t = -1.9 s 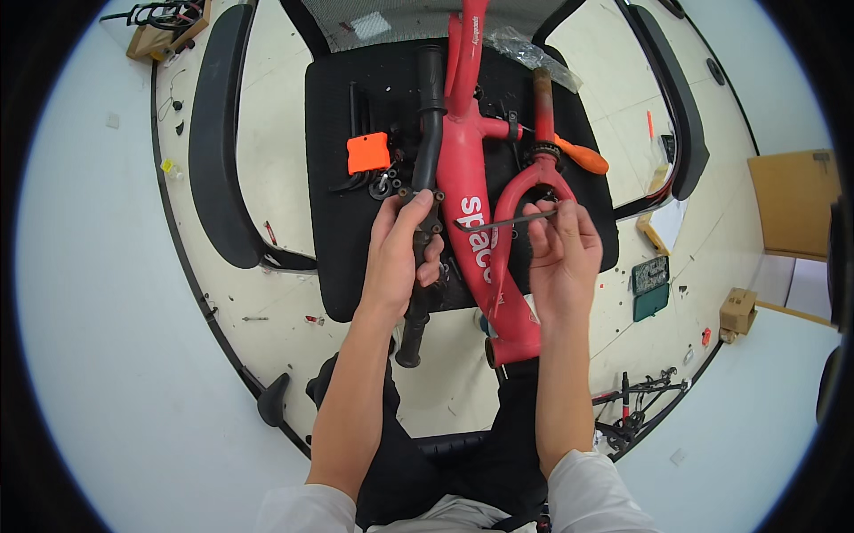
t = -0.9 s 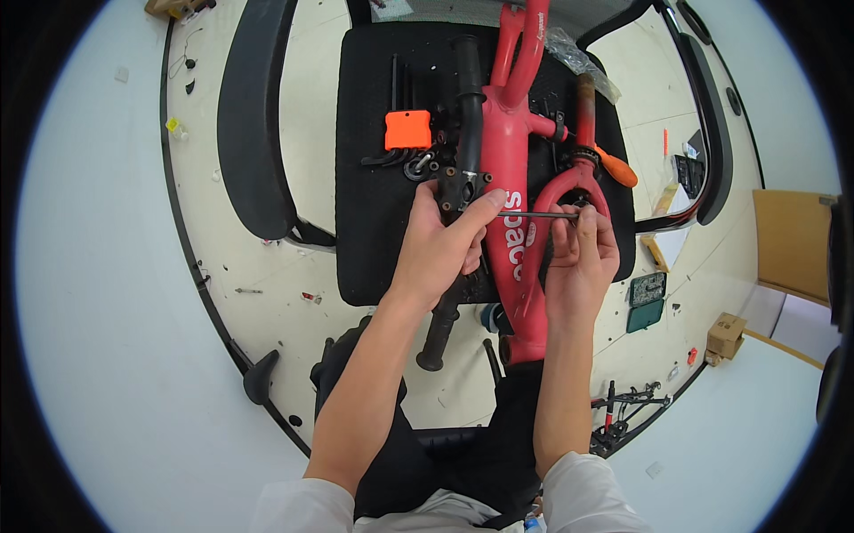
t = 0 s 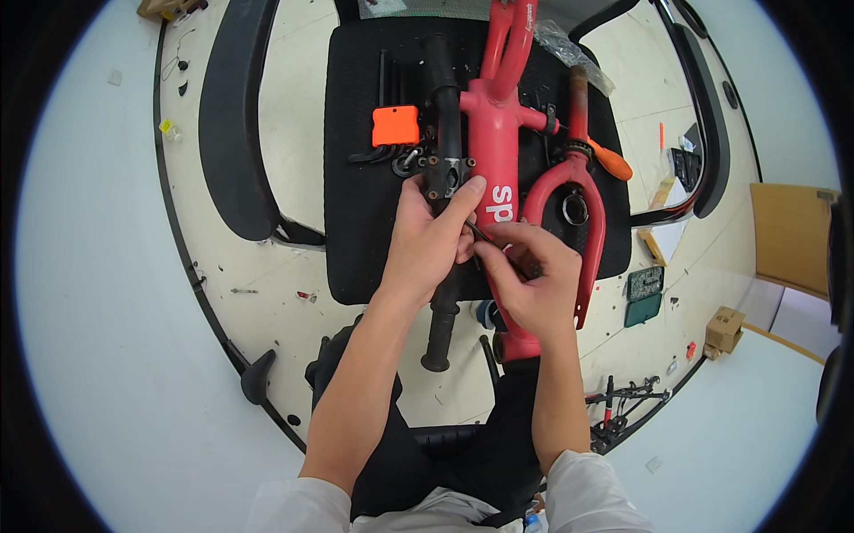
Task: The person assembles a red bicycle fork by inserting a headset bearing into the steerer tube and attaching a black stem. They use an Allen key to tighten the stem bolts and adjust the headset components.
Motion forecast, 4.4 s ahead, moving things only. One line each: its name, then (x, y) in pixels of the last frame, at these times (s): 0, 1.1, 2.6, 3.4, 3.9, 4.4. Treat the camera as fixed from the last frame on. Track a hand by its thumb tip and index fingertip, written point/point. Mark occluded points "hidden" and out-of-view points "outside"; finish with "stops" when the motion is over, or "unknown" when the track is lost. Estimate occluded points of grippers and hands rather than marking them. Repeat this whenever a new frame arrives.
black handlebar with stem: (448, 179) (454, 176) (454, 188) (463, 177) (477, 192) (468, 186)
black Allen key: (486, 239) (478, 222) (517, 230) (475, 264) (491, 256) (508, 247)
left hand: (481, 179)/(454, 181) (466, 174)/(450, 174) (472, 191)/(457, 183) (464, 173)/(465, 179) (477, 197)/(472, 179) (466, 178)/(468, 187)
right hand: (487, 248)/(492, 234) (486, 234)/(486, 237) (552, 232)/(555, 235) (486, 320)/(480, 308) (489, 154)/(484, 128) (510, 297)/(511, 285)

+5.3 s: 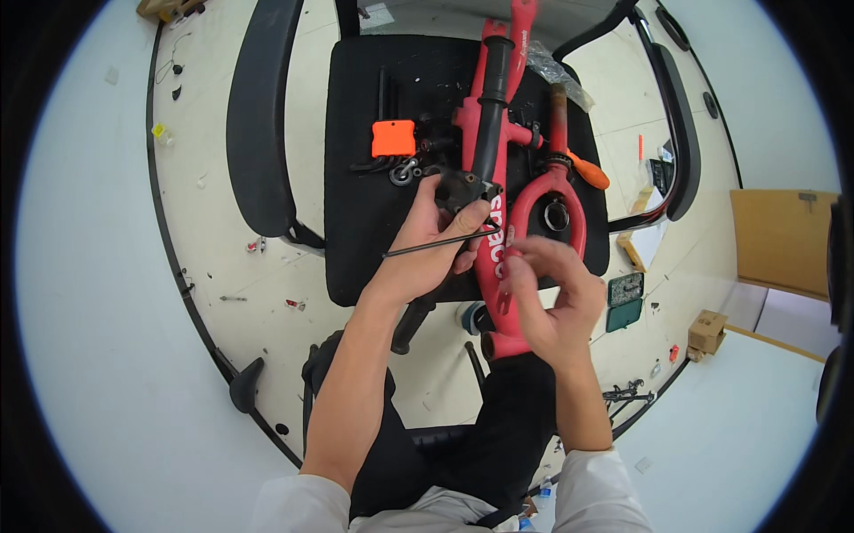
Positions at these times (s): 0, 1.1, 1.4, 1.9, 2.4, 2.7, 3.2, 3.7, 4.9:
black handlebar with stem: (475, 195) (482, 200) (485, 197) (469, 187) (472, 193) (467, 190) (474, 167) (461, 184) (468, 191)
black Allen key: (440, 243) (522, 186) (483, 249) (520, 222) (492, 231) (505, 257) (429, 233) (506, 250) (446, 274)
left hand: (485, 199)/(466, 184) (482, 194)/(476, 192) (490, 204)/(470, 184) (465, 181)/(466, 190) (478, 190)/(462, 187) (470, 190)/(462, 195) (467, 196)/(453, 181) (464, 179)/(455, 185) (467, 186)/(459, 185)
right hand: (505, 272)/(503, 250) (539, 146)/(527, 142) (443, 291)/(433, 272) (567, 228)/(566, 220) (444, 281)/(434, 266) (519, 311)/(517, 292) (466, 251)/(454, 223) (514, 257)/(517, 237) (497, 266)/(490, 243)

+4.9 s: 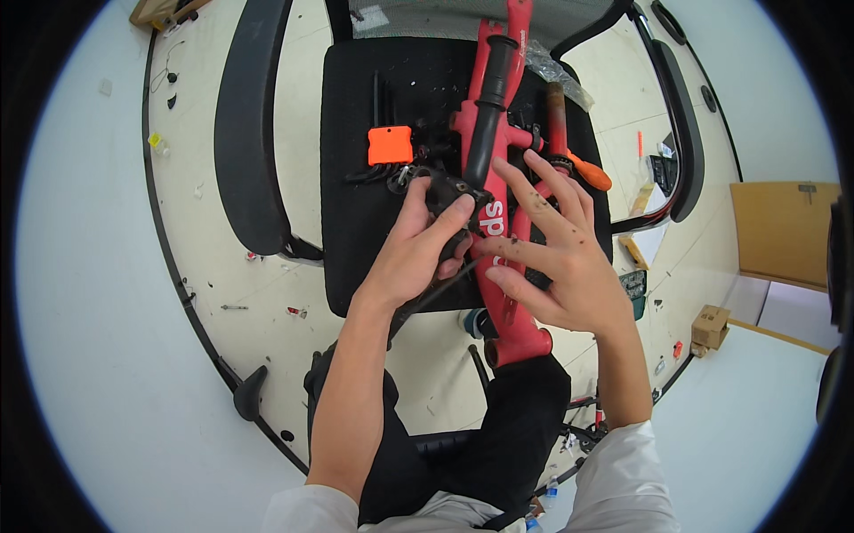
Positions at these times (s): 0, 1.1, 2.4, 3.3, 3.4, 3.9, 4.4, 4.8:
black handlebar with stem: (467, 199) (449, 183) (388, 184) (478, 194) (474, 193) (477, 193) (479, 195) (483, 197)
black Allen key: (447, 285) hidden hidden (554, 200) (554, 200) (535, 199) (531, 200) (522, 198)
left hand: (466, 193)/(458, 192) (443, 175)/(448, 183) (361, 173)/(394, 179) (458, 183)/(477, 186) (456, 183)/(474, 188) (452, 185)/(473, 186) (458, 187)/(472, 193) (469, 193)/(478, 194)
right hand: (499, 276)/(491, 252) (491, 256)/(490, 226) (406, 287)/(408, 272) (555, 195)/(550, 192) (554, 195)/(547, 193) (528, 194)/(526, 193) (524, 195)/(522, 194) (523, 195)/(519, 197)

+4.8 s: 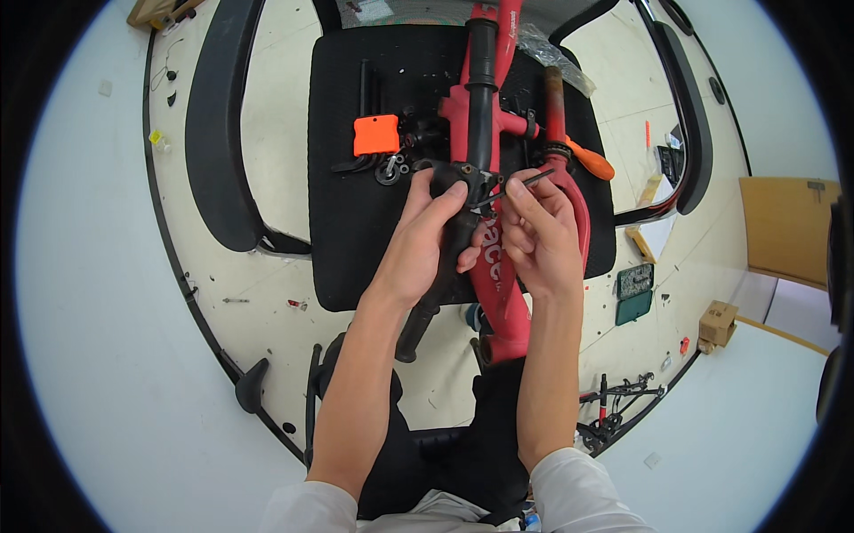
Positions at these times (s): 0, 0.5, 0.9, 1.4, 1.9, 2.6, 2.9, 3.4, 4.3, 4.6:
black handlebar with stem: (474, 185) (470, 181) (471, 182) (465, 167) (461, 167) (468, 175) (466, 178) (471, 163) (456, 177) (448, 187)
black Allen key: (515, 187) (520, 193) (517, 195) (512, 170) (507, 165) (493, 148) (458, 143) (462, 182) (467, 250) (488, 230)
left hand: (457, 182)/(469, 182) (451, 173)/(468, 178) (456, 176)/(464, 181) (442, 157)/(460, 163) (442, 154)/(454, 167) (444, 162)/(461, 178) (446, 162)/(463, 177) (451, 184)/(483, 181) (431, 161)/(454, 174) (419, 172)/(453, 187)
right hand: (516, 183)/(513, 185) (516, 187)/(512, 196) (533, 181)/(527, 182) (533, 145)/(518, 149) (517, 133)/(504, 145) (485, 109)/(481, 119) (454, 112)/(457, 116) (421, 218)/(409, 180) (471, 302)/(472, 262) (531, 262)/(523, 241)

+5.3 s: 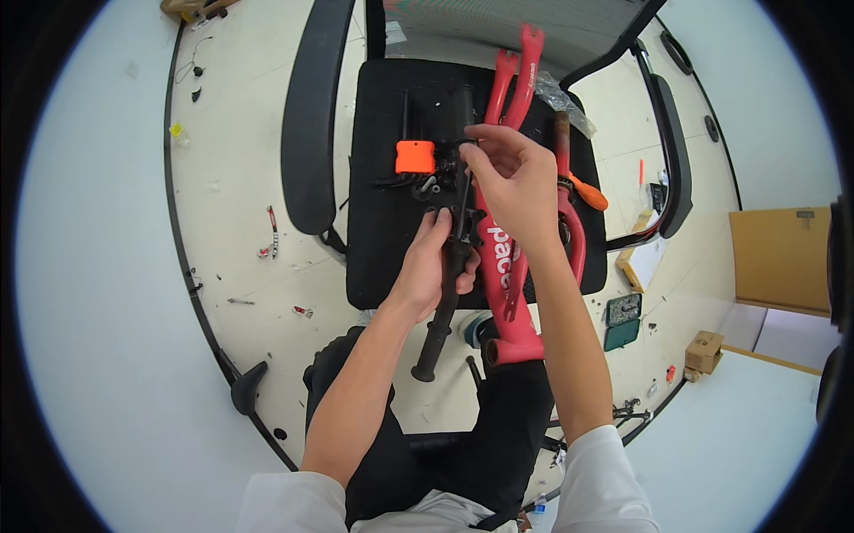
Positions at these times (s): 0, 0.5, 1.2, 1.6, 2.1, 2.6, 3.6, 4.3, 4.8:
black handlebar with stem: (460, 224) (439, 224) (463, 186) (450, 207) (447, 214) (460, 175) (457, 206) stops
black Allen key: (466, 191) (446, 193) (456, 226) (462, 245) (437, 185) (387, 226) (509, 152) (505, 170) (496, 165)
left hand: (443, 208)/(461, 222) (427, 236)/(418, 234) (461, 268)/(455, 255) (443, 254)/(442, 270) (448, 261)/(447, 270) (453, 262)/(452, 263) (454, 248)/(453, 264) (449, 253)/(443, 283) (450, 256)/(449, 279)
right hand: (469, 149)/(470, 135) (450, 157)/(454, 142) (376, 246)/(365, 235) (481, 286)/(477, 274) (419, 145)/(425, 133) (406, 232)/(403, 218) (523, 184)/(514, 175) (502, 177)/(490, 182) (492, 173)/(482, 180)

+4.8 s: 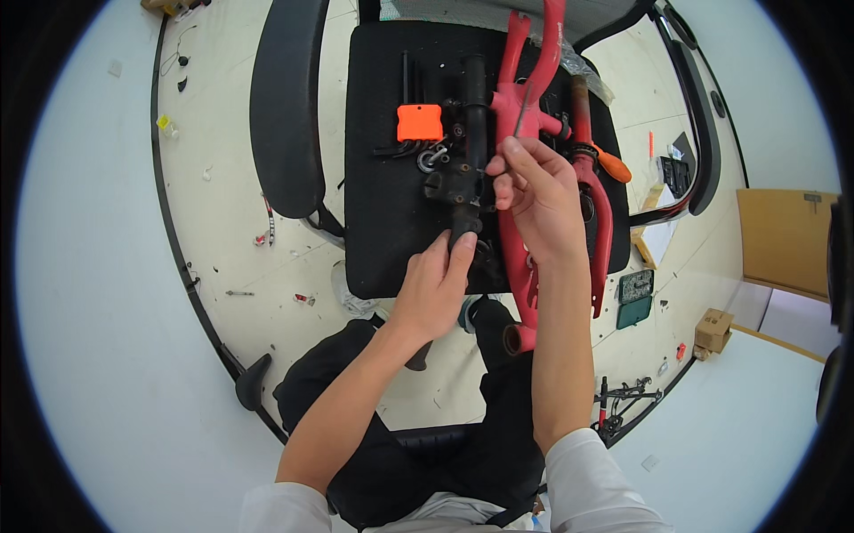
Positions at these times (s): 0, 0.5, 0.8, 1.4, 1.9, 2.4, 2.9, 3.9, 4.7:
black handlebar with stem: (470, 184) (472, 189) (472, 189) (474, 188) (472, 189) (478, 187) (479, 180) (470, 170) (464, 163)
black Allen key: (518, 131) (506, 124) (503, 126) (490, 122) (493, 121) (502, 122) (505, 138) (508, 169) hidden
left hand: (466, 237)/(465, 261) (478, 239)/(468, 259) (480, 241)/(468, 257) (481, 239)/(469, 259) (480, 238)/(469, 258) (479, 241)/(466, 254) (482, 234)/(468, 255) (467, 215)/(461, 248) (463, 217)/(456, 244)
right hand: (514, 140)/(501, 148) (498, 140)/(492, 149) (494, 138)/(488, 150) (485, 135)/(484, 143) (489, 132)/(485, 139) (489, 151)/(494, 142) (467, 59)/(478, 78) (543, 223)/(534, 205) (461, 196)/(467, 188)

